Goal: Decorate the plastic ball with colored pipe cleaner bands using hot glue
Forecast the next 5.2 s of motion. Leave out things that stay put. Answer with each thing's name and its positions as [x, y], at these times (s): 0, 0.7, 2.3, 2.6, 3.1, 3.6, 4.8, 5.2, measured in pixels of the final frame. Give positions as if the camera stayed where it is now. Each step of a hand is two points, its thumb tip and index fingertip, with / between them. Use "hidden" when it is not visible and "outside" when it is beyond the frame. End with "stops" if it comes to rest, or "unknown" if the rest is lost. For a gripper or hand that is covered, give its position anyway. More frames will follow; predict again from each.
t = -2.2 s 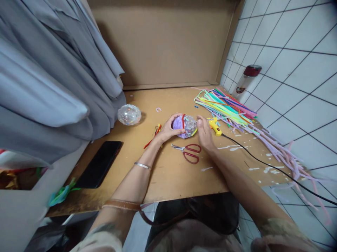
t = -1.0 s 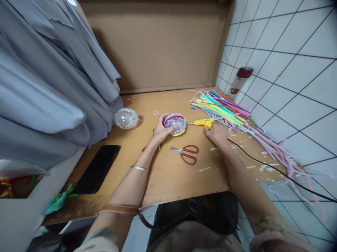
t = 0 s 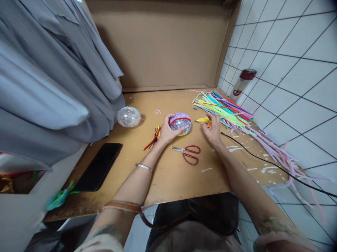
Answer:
left hand: [184, 129]/[175, 116] [181, 123]/[179, 117] [181, 125]/[179, 117] [180, 124]/[177, 118] [176, 125]/[176, 127] [179, 127]/[179, 128] [178, 128]/[178, 129] [180, 126]/[173, 126]
right hand: [202, 123]/[204, 114] [183, 121]/[185, 114] [183, 118]/[187, 113] [184, 118]/[189, 113] [181, 122]/[188, 112] stops

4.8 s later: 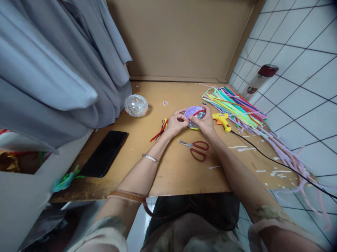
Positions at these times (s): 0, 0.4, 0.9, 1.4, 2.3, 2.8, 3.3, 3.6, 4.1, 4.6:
left hand: [187, 122]/[187, 123] [190, 121]/[182, 120] [189, 120]/[184, 116] [191, 121]/[185, 115] [191, 119]/[188, 109] stops

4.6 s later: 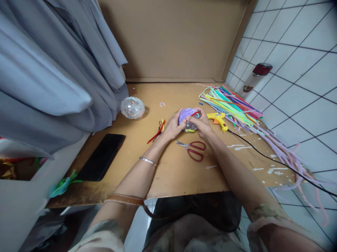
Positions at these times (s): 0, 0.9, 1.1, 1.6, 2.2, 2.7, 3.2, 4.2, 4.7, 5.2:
clear plastic ball with purple pipe cleaner bands: [189, 120] [189, 119] [189, 119] [189, 119] [189, 120] [189, 120] [189, 120] [189, 119] [189, 120] [189, 112]
left hand: [187, 120]/[184, 109] [185, 123]/[185, 109] [186, 119]/[185, 109] [187, 121]/[185, 109] [187, 119]/[185, 109] [186, 120]/[185, 109] [185, 120]/[185, 109] [186, 120]/[185, 109] [188, 119]/[185, 109] [181, 113]/[180, 105]
right hand: [186, 118]/[194, 110] [187, 117]/[194, 110] [187, 117]/[194, 110] [187, 117]/[194, 110] [187, 117]/[194, 110] [188, 116]/[194, 110] [188, 116]/[195, 109] [187, 115]/[194, 109] [188, 114]/[194, 109] [200, 107]/[198, 103]

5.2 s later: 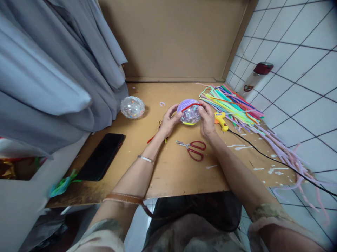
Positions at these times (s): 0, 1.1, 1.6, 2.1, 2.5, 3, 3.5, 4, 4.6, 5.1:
left hand: [182, 112]/[180, 105] [179, 110]/[180, 113] [180, 113]/[177, 109] [179, 112]/[178, 109] [179, 113]/[177, 109] [177, 115]/[175, 108] [175, 117]/[175, 109] [175, 112]/[175, 109] [165, 106]/[168, 110] [144, 102]/[148, 105]
right hand: [200, 106]/[198, 102] [197, 107]/[197, 105] [197, 110]/[197, 105] [198, 112]/[200, 106] [197, 114]/[199, 108] [194, 117]/[198, 105] [194, 117]/[197, 107] [194, 113]/[196, 107] [207, 110]/[203, 114] [198, 112]/[195, 116]

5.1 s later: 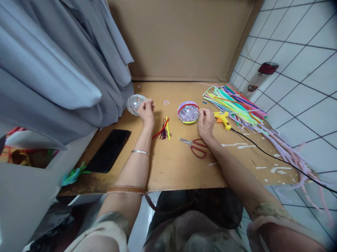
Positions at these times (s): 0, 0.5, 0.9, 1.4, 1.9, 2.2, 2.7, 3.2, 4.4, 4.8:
short red pipe cleaner: [161, 130] [161, 130] [161, 128] [175, 120] [179, 123] [180, 122] [190, 110] [190, 103] [189, 107] [189, 108]
left hand: [149, 100]/[152, 103] [170, 124]/[164, 124] [166, 121]/[164, 123] [185, 112]/[180, 116] [189, 118]/[187, 117] [188, 121]/[187, 119] [177, 113]/[175, 115] [177, 111]/[177, 112] [179, 114]/[177, 115] [179, 114]/[177, 115]
right hand: [201, 110]/[198, 114] [199, 113]/[198, 115] [202, 113]/[199, 116] [195, 114]/[193, 112] [192, 116]/[189, 114] [192, 116]/[190, 118] [204, 109]/[201, 111] [205, 110]/[199, 104] [202, 112]/[199, 112] [202, 113]/[200, 114]

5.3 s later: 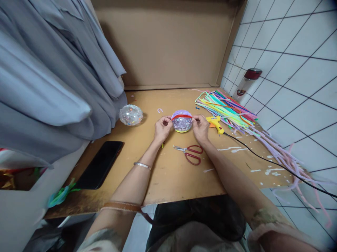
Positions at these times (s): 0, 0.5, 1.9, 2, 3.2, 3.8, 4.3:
short red pipe cleaner: [182, 115] [182, 116] [181, 114] [181, 117] [180, 152] stops
short yellow pipe cleaner: [162, 146] [162, 146] [161, 135] [160, 135] [181, 118] [179, 110] [182, 114]
left hand: [171, 123]/[170, 124] [171, 120]/[169, 122] [163, 130]/[160, 130] [162, 131]/[160, 131] [171, 123]/[170, 123] [171, 116]/[170, 120] [173, 119]/[173, 121]
right hand: [194, 119]/[191, 120] [193, 119]/[191, 120] [194, 119]/[191, 118] [195, 119]/[192, 118] [192, 117]/[189, 119] [192, 117]/[186, 113] [195, 119]/[189, 117]

